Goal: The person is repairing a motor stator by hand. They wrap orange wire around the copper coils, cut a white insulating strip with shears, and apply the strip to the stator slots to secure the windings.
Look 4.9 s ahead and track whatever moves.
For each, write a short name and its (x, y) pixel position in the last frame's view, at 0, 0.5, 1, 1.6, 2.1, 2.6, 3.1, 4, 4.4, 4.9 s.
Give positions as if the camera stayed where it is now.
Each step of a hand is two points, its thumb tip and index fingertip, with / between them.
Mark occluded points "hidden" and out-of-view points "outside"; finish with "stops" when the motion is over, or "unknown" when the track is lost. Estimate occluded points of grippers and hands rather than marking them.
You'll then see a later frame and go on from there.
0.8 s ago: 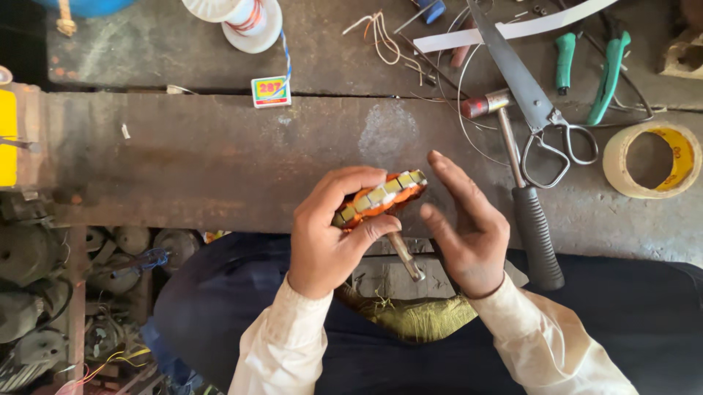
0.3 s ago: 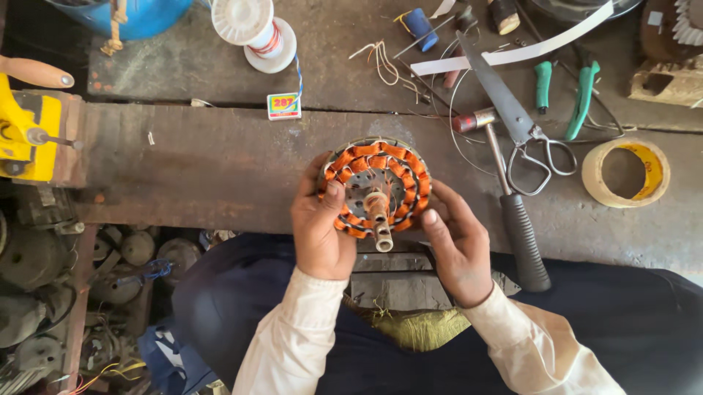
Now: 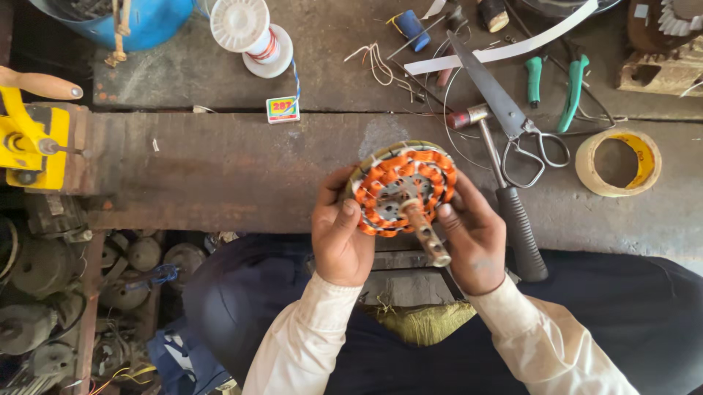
motor stator with orange coils and metal shaft: (402, 190) (436, 195) (417, 188) (455, 217) (458, 266) (454, 247) (458, 239) (482, 263) (489, 266) (478, 249)
left hand: (351, 204)/(352, 169) (362, 201)/(369, 177) (347, 189)/(359, 165) (411, 268)/(400, 191) (450, 350)/(450, 225) (446, 328)/(441, 212) (461, 313)/(439, 211) (490, 335)/(479, 327) (491, 340)/(485, 336) (485, 334)/(449, 213)
right hand: (441, 208)/(447, 169) (493, 207)/(494, 164) (483, 201)/(476, 161) (508, 195)/(488, 161) (492, 209)/(474, 198) (483, 206)/(460, 190) (475, 198)/(457, 187) (488, 217)/(480, 195) (482, 241)/(482, 199) (494, 204)/(466, 183)

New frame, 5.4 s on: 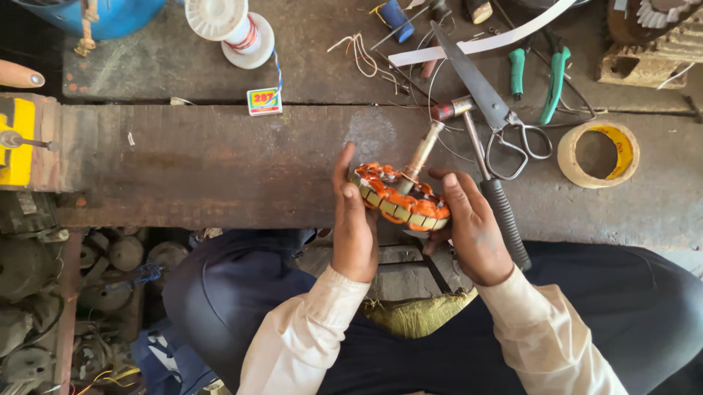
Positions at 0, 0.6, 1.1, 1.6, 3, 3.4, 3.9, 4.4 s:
motor stator with orange coils and metal shaft: (400, 197) (396, 196) (404, 194) (400, 193) (402, 186) (397, 179) stops
left hand: (346, 188)/(355, 150) (376, 198)/(368, 176) (404, 207)/(395, 175) (401, 203)/(380, 170) (403, 196)/(393, 193) (400, 196)/(386, 188) (400, 199)/(392, 193) (399, 192)/(387, 187)
right hand: (452, 179)/(427, 175) (451, 155)/(443, 156) (426, 206)/(419, 177) (429, 212)/(421, 181) (421, 207)/(415, 175) (415, 194)/(426, 176) (420, 194)/(425, 184) (426, 196)/(418, 185)

